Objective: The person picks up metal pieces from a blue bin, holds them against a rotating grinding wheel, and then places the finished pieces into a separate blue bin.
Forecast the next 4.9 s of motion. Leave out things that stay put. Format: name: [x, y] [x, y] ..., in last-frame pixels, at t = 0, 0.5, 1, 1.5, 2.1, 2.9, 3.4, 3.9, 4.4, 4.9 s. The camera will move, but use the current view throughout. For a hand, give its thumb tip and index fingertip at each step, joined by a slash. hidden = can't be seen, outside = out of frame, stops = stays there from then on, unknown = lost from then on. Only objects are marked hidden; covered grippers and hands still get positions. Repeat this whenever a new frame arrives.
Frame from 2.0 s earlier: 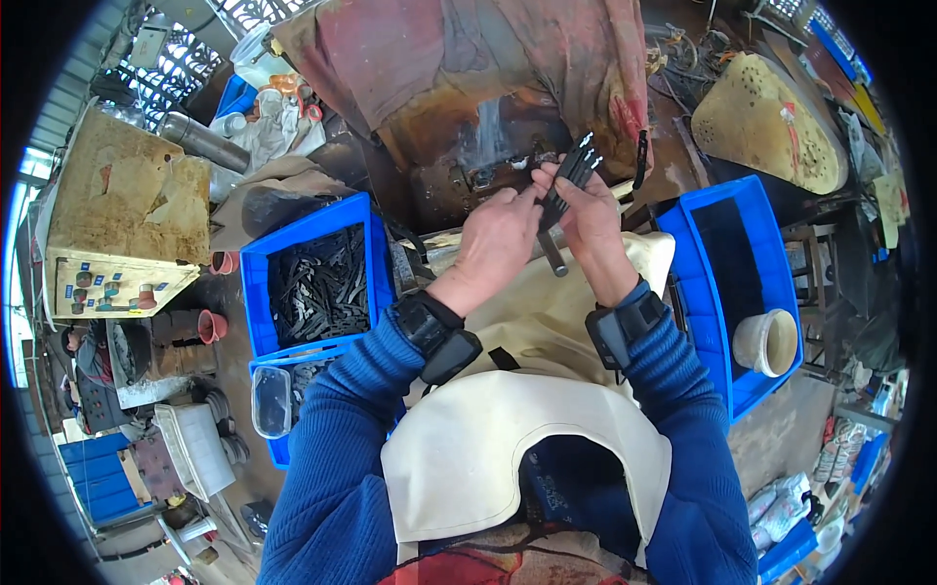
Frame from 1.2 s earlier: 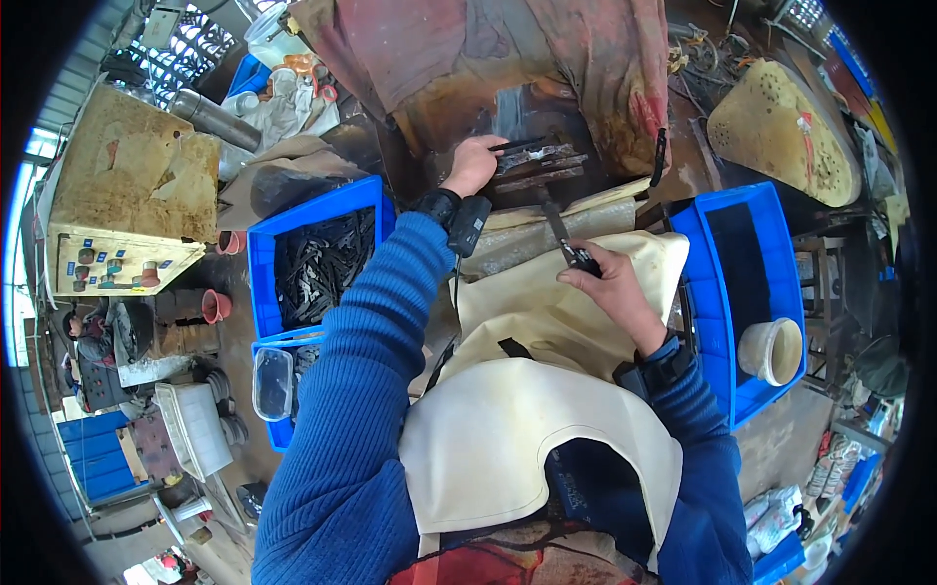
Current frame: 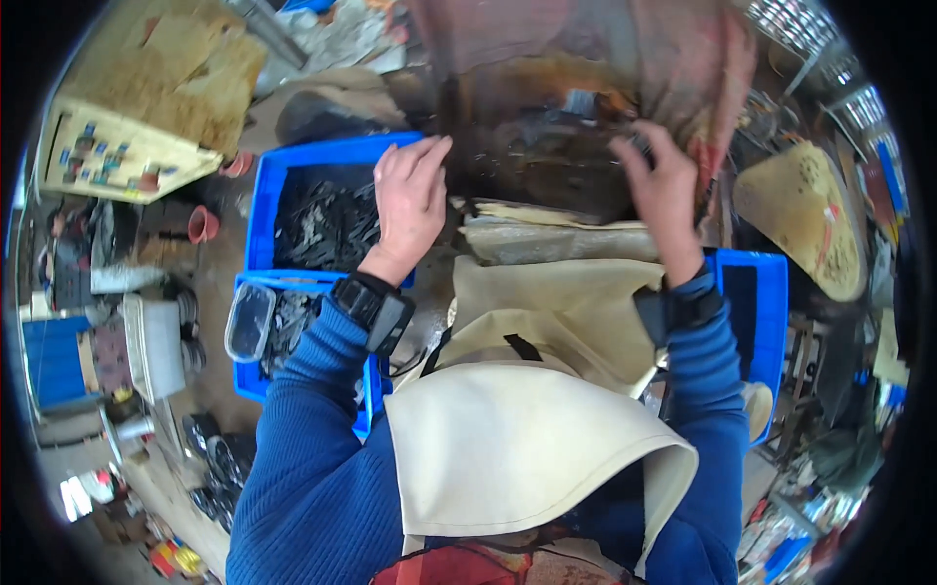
bundle of dark metal strips: [641, 148] [620, 3] [657, 61] [709, 331] [628, 443] hidden hidden [726, 315] [739, 277] [731, 225]
hinged metal clamp with lever handle: [574, 146] [573, 123] stops
left hand: [441, 179]/[449, 148] [386, 322]/[367, 285] [372, 325]/[355, 294] [367, 324]/[352, 292] [359, 320]/[344, 291] [362, 326]/[347, 297] [367, 327]/[352, 296] [451, 302]/[444, 297] [401, 308]/[394, 306] [517, 261]/[513, 257]
right hand: [617, 145]/[631, 128] [598, 12]/[612, 9] [635, 68]/[644, 55] [697, 331]/[701, 332] [609, 454]/[630, 448] [593, 440]/[612, 439] [653, 427]/[665, 428] [713, 313]/[712, 316] [724, 275]/[726, 273] [712, 224]/[711, 230]

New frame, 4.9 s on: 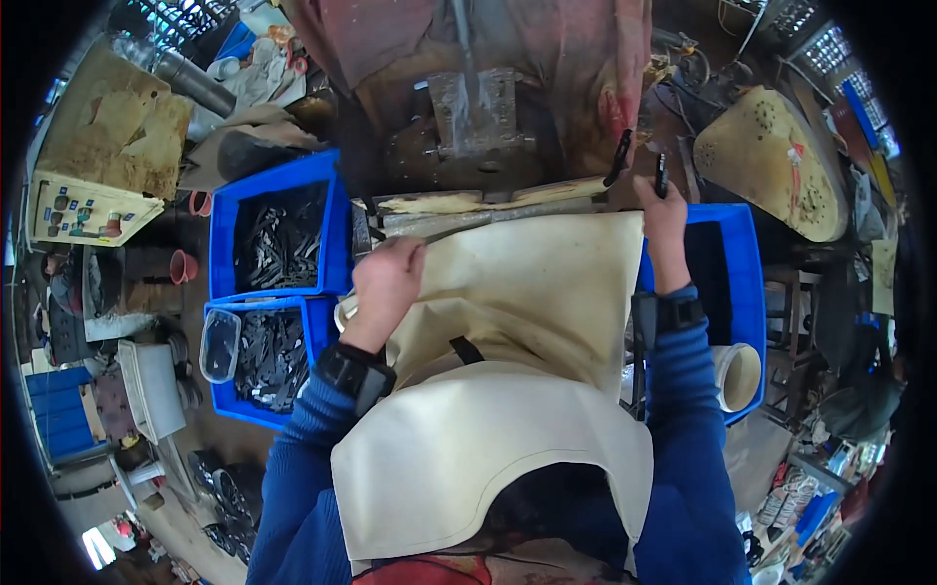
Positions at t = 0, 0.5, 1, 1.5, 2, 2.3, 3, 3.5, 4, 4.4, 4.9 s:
bundle of dark metal strips: [660, 175] [644, 138] [622, 163] [515, 141] [498, 4] outside outside [503, 143] [504, 254] [540, 196] [530, 154]
hinged metal clamp with lever handle: [474, 111] [474, 111] [474, 111] [474, 111] [474, 111] [479, 104] [474, 107] [460, 133] [484, 159] stops
flat dark metal strip: hidden hidden hidden hidden hidden hidden hidden hidden [462, 143] [456, 138] [490, 146]
left hand: [419, 251]/[416, 249] [475, 209]/[475, 206] [476, 209]/[477, 204] [450, 151]/[464, 150] [419, 199]/[424, 194] [433, 227]/[438, 219] [439, 210]/[443, 200] [408, 136]/[413, 123] [429, 152]/[433, 153] [432, 158]/[433, 159] [481, 164]/[471, 171]
right hand: [636, 179]/[640, 185] [624, 142]/[630, 149] [614, 131]/[613, 137] [493, 137]/[504, 153] [471, 19]/[493, 11] [447, 4]/outside [444, 3]/outside [479, 146]/[491, 129] [493, 262]/[496, 238] [526, 193]/[520, 187] [529, 138]/[520, 131]

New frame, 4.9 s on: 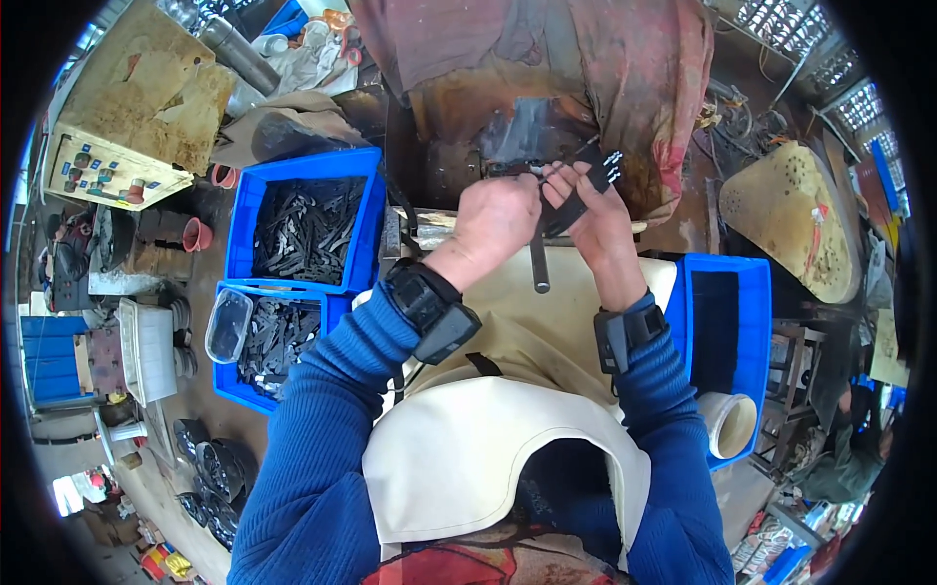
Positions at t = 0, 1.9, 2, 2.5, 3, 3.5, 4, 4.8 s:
bundle of dark metal strips: [581, 192] [600, 212] [595, 214] [595, 227] [602, 234] [594, 227] [596, 228] [588, 210]
left hand: [534, 194]/[522, 198] [340, 215]/[334, 214] [321, 216]/[314, 214] [323, 211]/[323, 199] [315, 247]/[317, 238] [339, 244]/[341, 240] [341, 236]/[341, 234] [512, 188]/[504, 176]
right hand: [584, 176]/[575, 166] [605, 193]/[583, 196] [611, 190]/[578, 198] [599, 207]/[577, 206] [600, 219]/[583, 213] [592, 214]/[577, 210] [594, 217]/[581, 212] [555, 206]/[558, 198]

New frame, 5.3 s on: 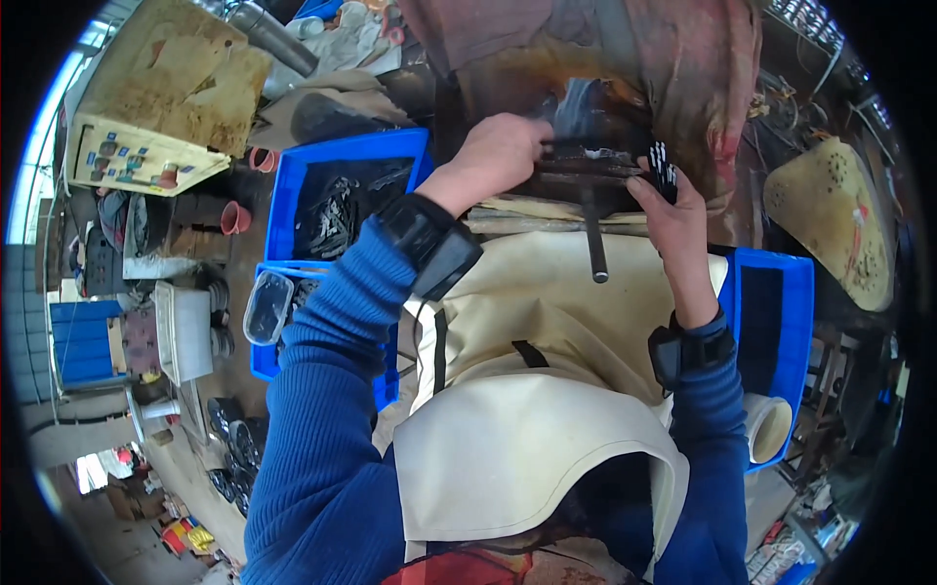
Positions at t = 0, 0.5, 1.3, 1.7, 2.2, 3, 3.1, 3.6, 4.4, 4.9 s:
bundle of dark metal strips: [662, 173] [615, 269] [616, 106] outside [611, 9] [685, 232] [698, 229] [708, 246] [775, 331] [742, 310]
hinged metal clamp with lever handle: [589, 168] [587, 166] [563, 134] [576, 111] [556, 108] [596, 119] stops
left hand: [535, 158]/[546, 148] [530, 145]/[542, 142] [451, 156]/[430, 149] [479, 192]/[433, 169] [442, 176]/[443, 165] [647, 225]/[644, 232] [659, 214]/[658, 226] [728, 245]/[721, 249] [747, 241]/[738, 248] [751, 300]/[749, 301]
right hand: [634, 180]/[637, 165] [592, 283]/[601, 254] [593, 109]/[609, 88] [571, 2]/outside [572, 16]/[582, 31] [689, 210]/[690, 204] [699, 206]/[701, 202] [688, 249]/[683, 237] [770, 349]/[768, 336] [731, 333]/[730, 318]

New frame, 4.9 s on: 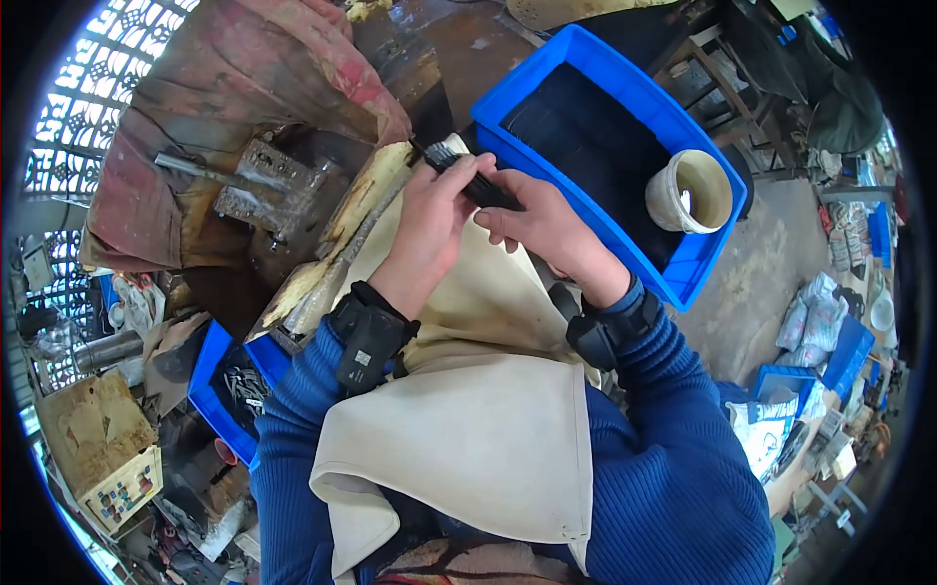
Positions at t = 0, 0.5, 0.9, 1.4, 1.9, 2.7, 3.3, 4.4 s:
bundle of dark metal strips: [476, 178] [489, 177] [520, 162] hidden hidden [639, 151] hidden [703, 173]
flat dark metal strip: hidden hidden [470, 173] [277, 182] [291, 188] [292, 199] stops
left hand: [470, 162]/[480, 160] [467, 161]/[485, 152] [438, 153]/[457, 144] [292, 182]/[281, 170] [308, 192]/[288, 179] [303, 202]/[290, 188] stops
right hand: [484, 211]/[477, 196] [493, 210]/[488, 208] [513, 185]/[512, 193] [625, 208]/[630, 215] [627, 212]/[625, 211] [625, 170]/[633, 169] [631, 151]/[622, 152] [702, 182]/[697, 192]

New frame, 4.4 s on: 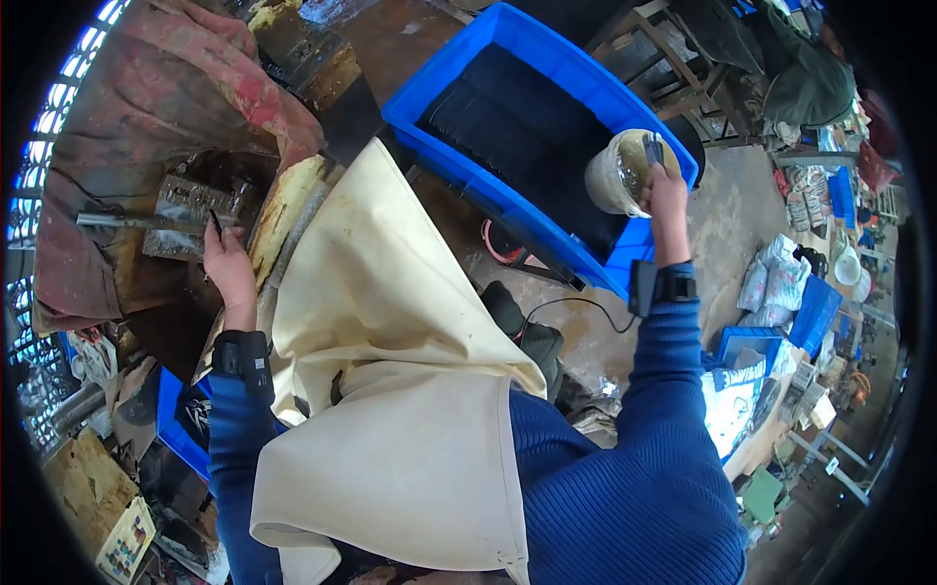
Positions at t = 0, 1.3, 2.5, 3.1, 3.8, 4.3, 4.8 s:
off-white plastic tub: [630, 174] [637, 150] [637, 150] [637, 150] [637, 150] [637, 150] hidden
left hand: [228, 231]/[220, 217] [224, 241]/[216, 227] [231, 231]/[224, 214] [234, 231]/[228, 212] [240, 228]/[233, 211] [254, 216]/[245, 196] [227, 235]/[225, 225]
right hand: [653, 166]/[648, 177] [571, 142]/[573, 146] [573, 160]/[578, 144] [572, 147]/[589, 137] [573, 169]/[574, 160] [594, 142]/[602, 137] [497, 73]/[503, 82]

